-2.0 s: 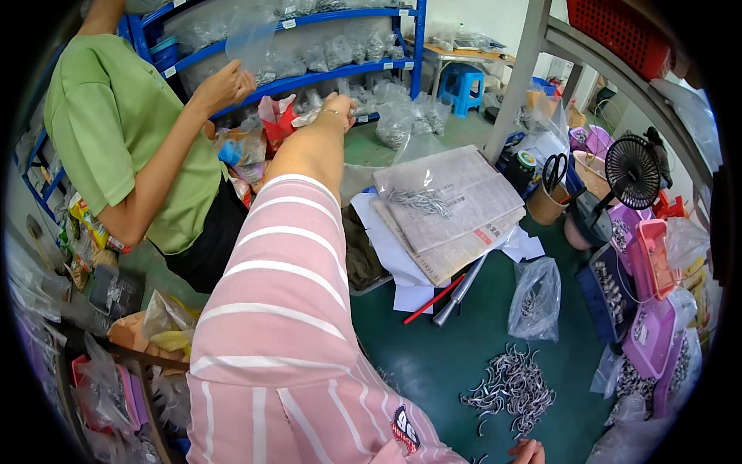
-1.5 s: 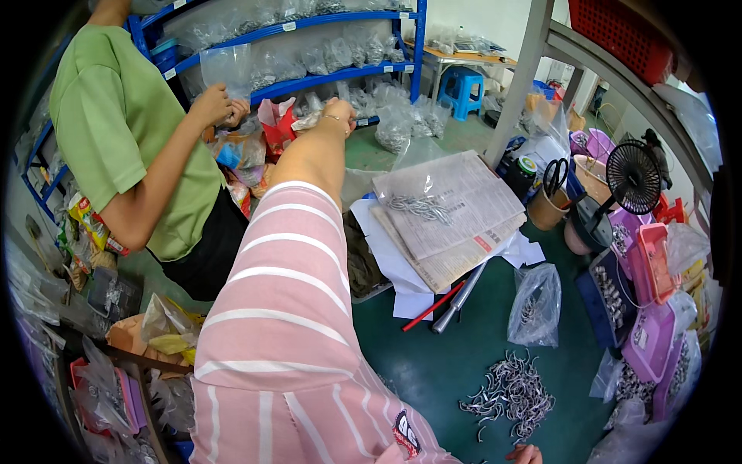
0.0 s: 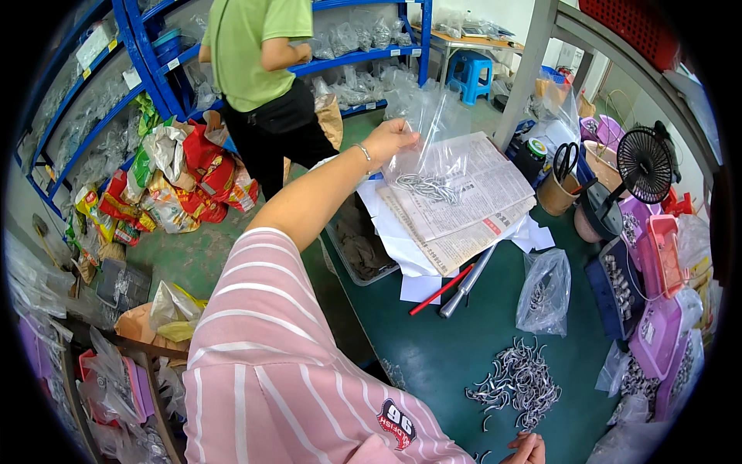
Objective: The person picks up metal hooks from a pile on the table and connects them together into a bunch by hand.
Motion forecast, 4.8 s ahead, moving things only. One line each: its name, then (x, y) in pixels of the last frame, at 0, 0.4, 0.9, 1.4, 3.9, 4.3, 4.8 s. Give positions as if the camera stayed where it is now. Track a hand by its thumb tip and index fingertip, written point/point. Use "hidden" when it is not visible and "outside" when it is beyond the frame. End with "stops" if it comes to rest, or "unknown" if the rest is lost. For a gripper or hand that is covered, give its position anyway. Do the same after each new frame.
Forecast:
clear plastic bag of metal parts: (429, 157) (429, 153) (435, 140) (373, 12) hidden hidden hidden
left hand: (419, 140)/(416, 137) (421, 140)/(423, 139) (418, 133)/(427, 138) (409, 102)/(409, 105) unknown
right hand: (533, 435)/(518, 441) (531, 437)/(517, 444) (531, 438)/(516, 446) (533, 437)/(517, 445) (512, 446)/(498, 454) (494, 458)/(495, 461) (485, 433)/(491, 428)

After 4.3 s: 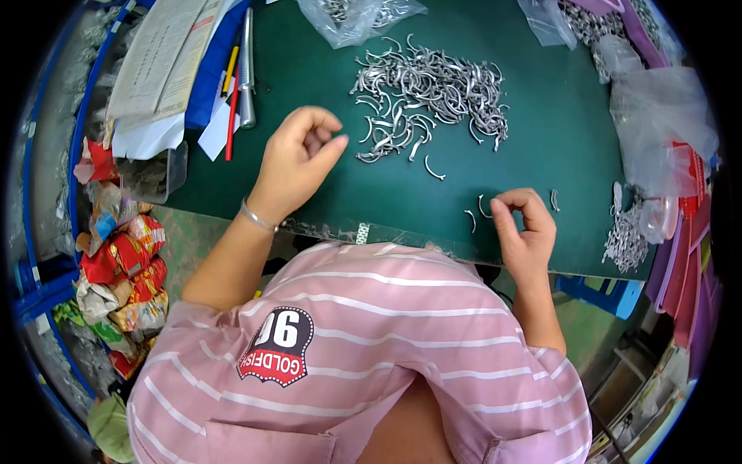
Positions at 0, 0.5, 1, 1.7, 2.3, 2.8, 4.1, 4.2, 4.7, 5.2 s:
bunch of curved metal hooks: hidden hidden (423, 191) (409, 153) (417, 153) (406, 146) (405, 146) (407, 144) (395, 146) (405, 147)
left hand: (346, 143)/(340, 129) (396, 158)/(407, 140) (413, 197)/(413, 190) (406, 166)/(406, 154) (415, 160)/(419, 157) (405, 156)/(409, 146) (401, 147)/(413, 146) (406, 152)/(415, 147) (405, 158)/(404, 150) (411, 153)/(412, 148)
right hand: (496, 204)/(502, 206) (453, 182)/(453, 172) (446, 184)/(444, 179) (455, 164)/(456, 156) (441, 178)/(438, 172) (454, 141)/(450, 136) (443, 159)/(439, 147) (437, 165)/(431, 153) (439, 147)/(433, 138) (435, 159)/(427, 157)

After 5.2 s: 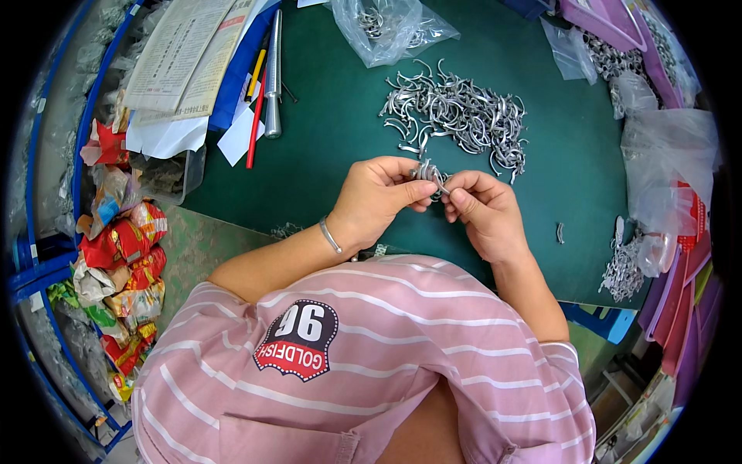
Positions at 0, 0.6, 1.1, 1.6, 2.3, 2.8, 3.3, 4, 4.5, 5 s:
bunch of curved metal hooks: (427, 176) (401, 160) (407, 170) (425, 191) (413, 181) (424, 187) (426, 194) (402, 170) (348, 55) hidden
curved metal hook: hidden hidden hidden hidden (442, 191) (447, 207) (447, 213) (509, 216) hidden hidden
left hand: (432, 183)/(433, 177) (408, 165)/(410, 163) (416, 174)/(417, 171) (432, 206)/(435, 191) (428, 188)/(430, 185) (436, 197)/(439, 192) (437, 205)/(440, 198) (411, 183)/(416, 167) (360, 59)/(363, 52) (393, 25)/(385, 13)
right hand: (453, 190)/(446, 187) (446, 183)/(450, 175) (464, 183)/(461, 174) (448, 199)/(457, 198) (452, 204)/(461, 180) (460, 210)/(466, 194) (452, 221)/(465, 206) (518, 229)/(523, 220) (464, 204)/(471, 199) (478, 198)/(484, 193)

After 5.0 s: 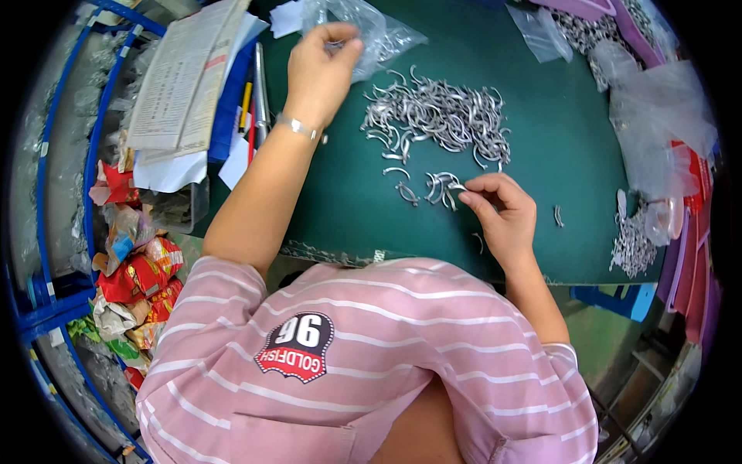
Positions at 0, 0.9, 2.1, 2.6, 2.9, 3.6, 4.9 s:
bunch of curved metal hooks: hidden (421, 177) (411, 180) (409, 175) (426, 196) (409, 181) (395, 171)
left hand: (359, 43)/(351, 32) (423, 187)/(426, 183) (420, 189)/(422, 186) (417, 182)/(419, 176) (429, 204)/(434, 202) (417, 192)/(417, 183) (405, 179)/(407, 173)
right hand: (466, 195)/(471, 188) (465, 205)/(466, 199) (457, 180)/(443, 167) (458, 190)/(456, 182) (444, 205)/(445, 193) (460, 192)/(458, 184) (451, 198)/(451, 188)

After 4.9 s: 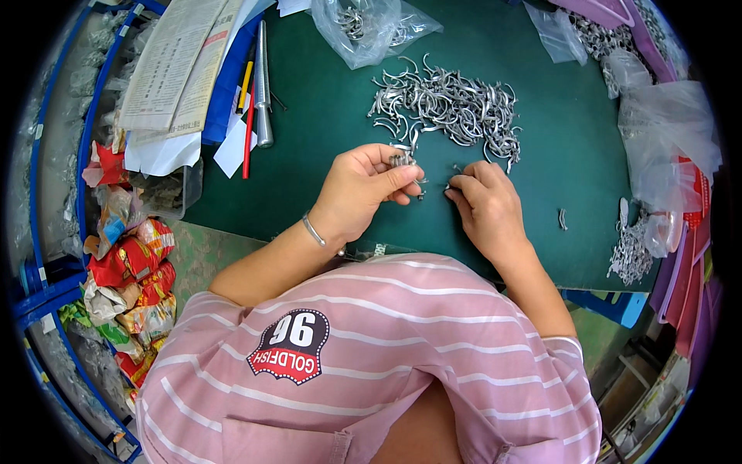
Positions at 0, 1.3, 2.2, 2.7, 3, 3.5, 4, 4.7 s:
bunch of curved metal hooks: (402, 161) (421, 176) hidden hidden hidden hidden hidden hidden
bunch of curved metal hooks: hidden hidden hidden hidden (396, 194) (377, 151) (392, 164) (382, 160)
left hand: (413, 170)/(414, 164) (433, 193)/(430, 174) (359, 8)/(353, 4) (403, 175)/(393, 172) (391, 161)/(403, 166) (376, 164)/(380, 155) (395, 172)/(397, 171) (391, 166)/(399, 167)
right hand: (457, 192)/(459, 182) (465, 185)/(470, 182) (457, 181)/(453, 174) (429, 166)/(433, 163) (410, 204)/(410, 197) (415, 151)/(408, 141) (431, 172)/(432, 160) (429, 180)/(427, 173)

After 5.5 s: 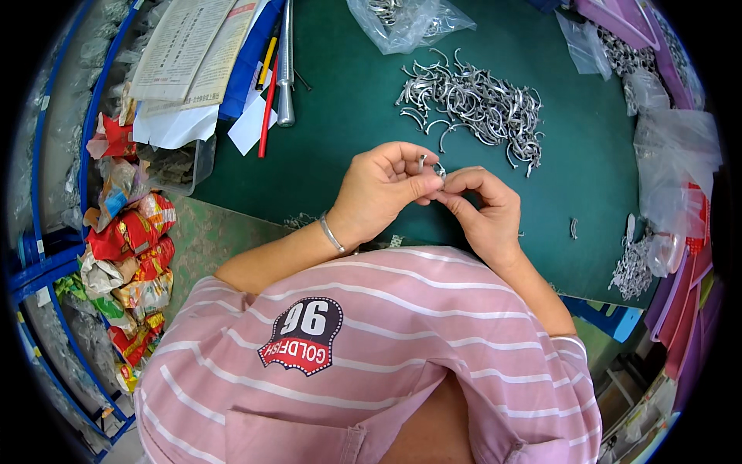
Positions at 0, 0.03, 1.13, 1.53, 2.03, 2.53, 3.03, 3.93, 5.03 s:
bunch of curved metal hooks: (422, 161) (422, 159) (423, 162) (408, 157) (417, 161) (393, 136) (410, 159) (401, 152) (392, 149)
left hand: (434, 174)/(437, 164) (433, 171)/(437, 163) (425, 165)/(435, 174) (422, 170)/(424, 157) (431, 174)/(432, 156) (404, 145)/(406, 133) (423, 175)/(424, 155) (413, 157)/(415, 150) (395, 157)/(395, 146)
right hand: (444, 196)/(448, 188) (445, 196)/(450, 188) (453, 182)/(453, 175) (454, 194)/(454, 185) (444, 185)/(445, 179) (458, 157)/(457, 159) (444, 143)/(447, 143) (434, 149)/(430, 142) (453, 171)/(447, 163)

